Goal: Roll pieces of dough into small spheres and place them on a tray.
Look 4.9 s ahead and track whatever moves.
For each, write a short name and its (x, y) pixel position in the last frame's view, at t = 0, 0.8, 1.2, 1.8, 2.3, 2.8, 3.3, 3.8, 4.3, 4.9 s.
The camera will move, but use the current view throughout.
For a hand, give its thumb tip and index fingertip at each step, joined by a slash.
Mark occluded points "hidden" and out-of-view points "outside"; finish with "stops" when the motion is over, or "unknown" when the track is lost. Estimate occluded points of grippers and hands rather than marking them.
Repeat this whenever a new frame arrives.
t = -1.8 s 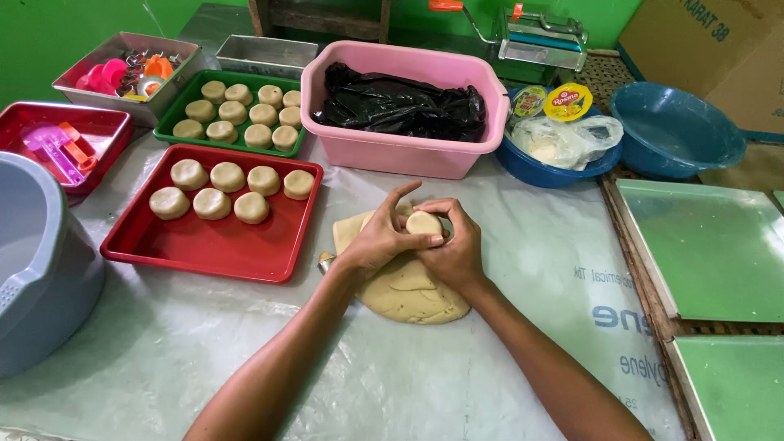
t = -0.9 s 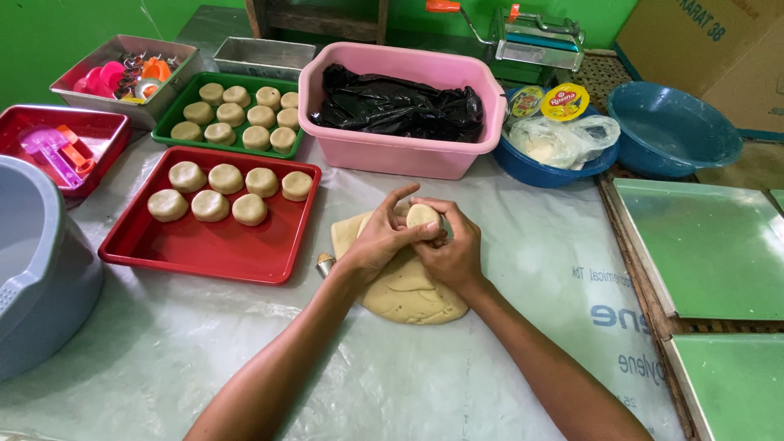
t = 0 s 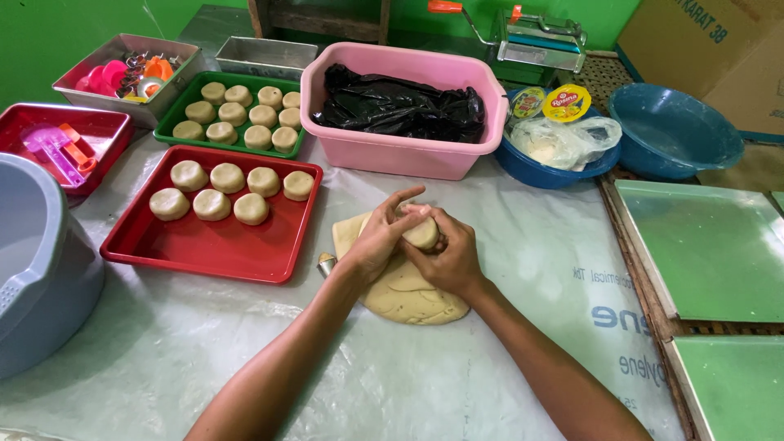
small round dough piece: (421, 232) (425, 231) (423, 234) (422, 236) (414, 220) (418, 211) (426, 215) (420, 216) (424, 225) (435, 233)
left hand: (425, 213)/(420, 188) (441, 240)/(426, 189) (433, 225)/(422, 190) (429, 218)/(420, 186) (414, 195)/(428, 193) (429, 201)/(438, 192) (425, 193)/(436, 187) (424, 200)/(424, 184) (437, 221)/(422, 185) (437, 229)/(429, 192)
right hand: (396, 242)/(411, 220) (406, 238)/(411, 218) (409, 235)/(412, 222) (400, 243)/(403, 223) (401, 235)/(420, 198) (411, 226)/(425, 203) (416, 217)/(431, 190) (407, 236)/(416, 191) (409, 238)/(417, 202) (411, 232)/(414, 219)

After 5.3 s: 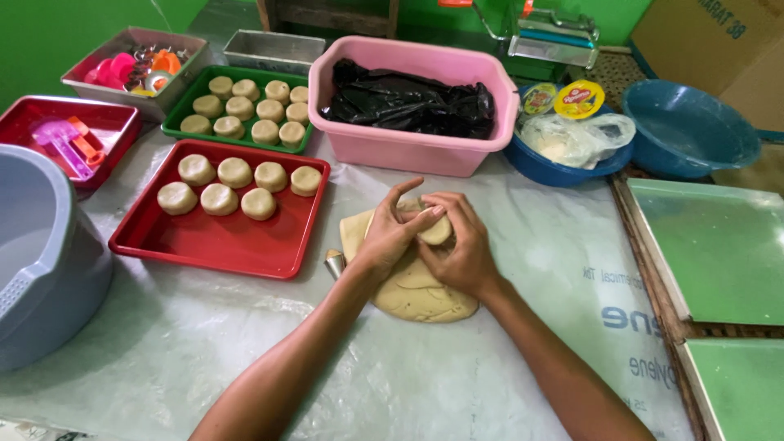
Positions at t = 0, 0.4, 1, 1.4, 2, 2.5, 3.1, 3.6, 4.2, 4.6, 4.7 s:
small round dough piece: (434, 227) (449, 193) (329, 180) (287, 214) (299, 210) stops
left hand: (438, 214)/(417, 181) (389, 190)/(406, 194) (402, 206)/(424, 221) (423, 215)/(417, 199) (421, 229)/(427, 216) (428, 205)/(436, 191) (446, 203)/(410, 188) (400, 193)/(384, 190) (434, 198)/(418, 217) (430, 199)/(417, 233) (428, 197)/(416, 233)
right hand: (419, 236)/(423, 204) (425, 200)/(439, 154) (303, 221)/(280, 171) (270, 231)/(267, 205) (312, 187)/(312, 183) (441, 215)/(442, 212) (431, 230)/(425, 212) (416, 224)/(417, 214) (416, 202)/(425, 226) (444, 179)/(435, 221) (458, 175)/(432, 215)

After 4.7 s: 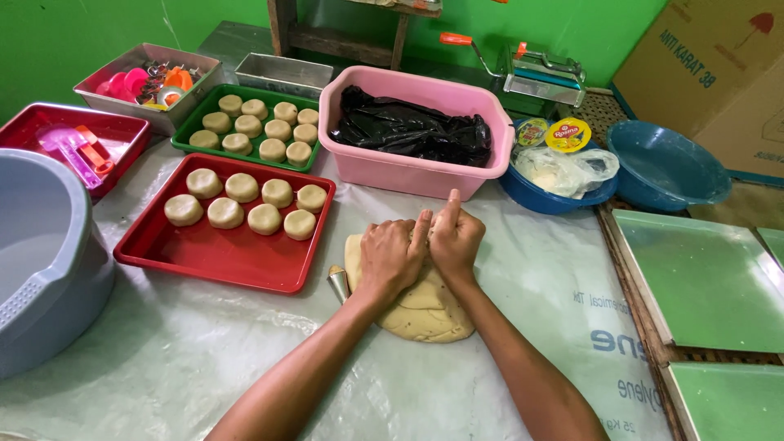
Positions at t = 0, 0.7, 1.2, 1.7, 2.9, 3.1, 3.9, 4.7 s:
small round dough piece: hidden (465, 230) (398, 222) (405, 236) hidden hidden (400, 228) hidden
left hand: (427, 213)/(414, 248) (416, 204)/(419, 214) (396, 193)/(416, 178) (410, 203)/(414, 182) (368, 184)/(438, 200) (370, 186)/(432, 199) (392, 188)/(433, 194) (423, 203)/(434, 237)
right hand: (455, 195)/(430, 231) (496, 175)/(463, 222) (404, 227)/(403, 204) (447, 198)/(436, 202) (410, 219)/(406, 223) (434, 200)/(430, 240) (407, 234)/(396, 211) (443, 212)/(430, 201)

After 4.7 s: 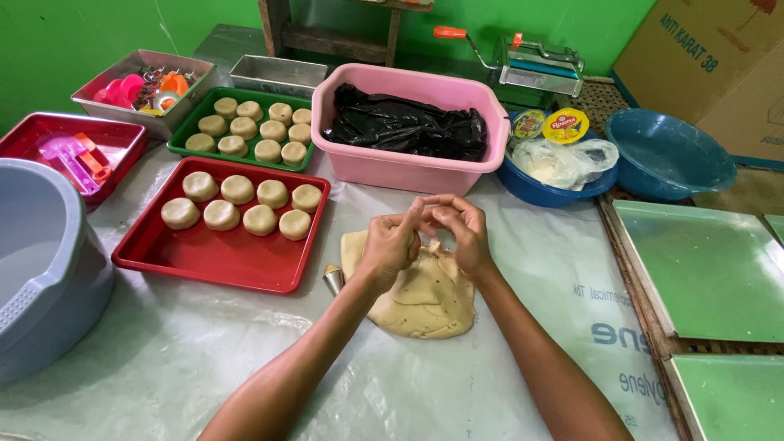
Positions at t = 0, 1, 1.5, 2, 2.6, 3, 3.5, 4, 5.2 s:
small round dough piece: hidden hidden hidden (409, 227) (400, 235) (397, 236) (394, 238) hidden hidden
left hand: (418, 202)/(431, 236) (372, 196)/(429, 210) (390, 193)/(428, 211) (365, 187)/(423, 198) (419, 216)/(425, 209) (394, 195)/(405, 246) (378, 194)/(409, 233) (379, 191)/(425, 200) (377, 207)/(392, 172)
right hand: (438, 211)/(426, 200) (398, 224)/(398, 205) (422, 204)/(425, 236) (399, 225)/(394, 209) (432, 200)/(416, 180) (440, 199)/(412, 196) (426, 216)/(412, 201) (429, 197)/(431, 230) (397, 232)/(391, 174)

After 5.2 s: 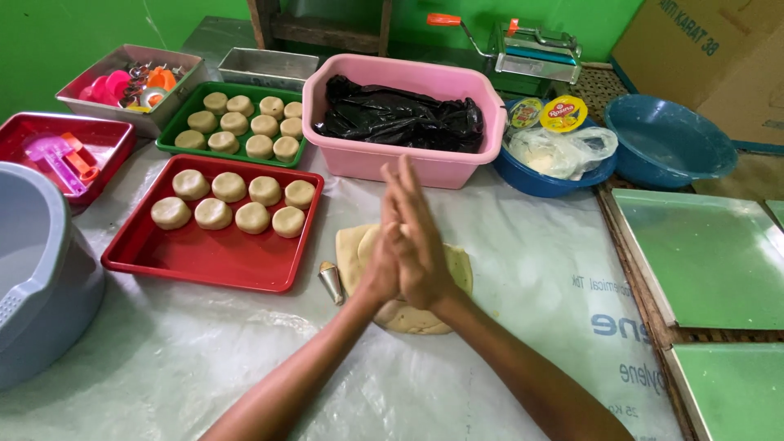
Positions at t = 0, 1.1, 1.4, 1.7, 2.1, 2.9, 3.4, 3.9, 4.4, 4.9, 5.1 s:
small round dough piece: hidden hidden (410, 235) (409, 233) (409, 230) (427, 241) (389, 239) (421, 245) (453, 250) (431, 231) (437, 229)
left hand: (368, 201)/(384, 165) (419, 232)/(385, 161) (399, 222)/(375, 160) (454, 286)/(411, 175) (405, 226)/(373, 161) (458, 283)/(402, 177) (379, 214)/(340, 151) (410, 241)/(380, 169) (491, 324)/(447, 203) (445, 235)/(421, 188) (456, 241)/(446, 209)
right hand: (388, 227)/(381, 168) (416, 230)/(393, 189) (445, 200)/(421, 155) (427, 254)/(401, 201) (433, 199)/(406, 153) (463, 182)/(430, 148) (410, 232)/(385, 189) (431, 208)/(403, 178) (486, 180)/(439, 158) (510, 173)/(444, 132) (506, 167)/(459, 142)

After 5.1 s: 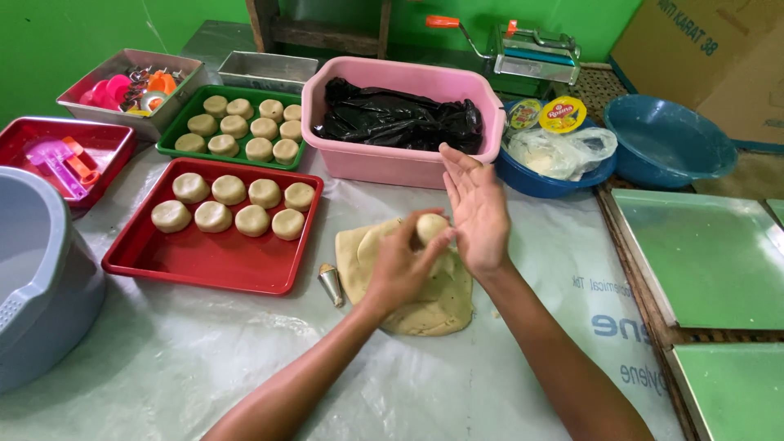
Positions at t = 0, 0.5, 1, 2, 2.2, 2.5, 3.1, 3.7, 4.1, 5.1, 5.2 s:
small round dough piece: (431, 229) (406, 226) (403, 225) (402, 233) (403, 238) (403, 237) (409, 228) (411, 242) (418, 230) (416, 231) (412, 227)
left hand: (450, 241)/(440, 210) (422, 216)/(418, 227) (411, 211)/(398, 192) (412, 221)/(405, 193) (417, 230)/(407, 198) (416, 219)/(407, 190) (419, 234)/(410, 191) (417, 231)/(408, 196) (424, 244)/(408, 196) (428, 243)/(410, 194) (419, 225)/(402, 192)
right hand: (498, 167)/(452, 143) (393, 248)/(399, 190) (383, 248)/(389, 203) (383, 247)/(386, 212) (389, 251)/(385, 219) (383, 252)/(383, 220) (401, 249)/(398, 206) (388, 253)/(388, 221) (400, 238)/(407, 220) (395, 233)/(405, 221) (393, 243)/(402, 218)

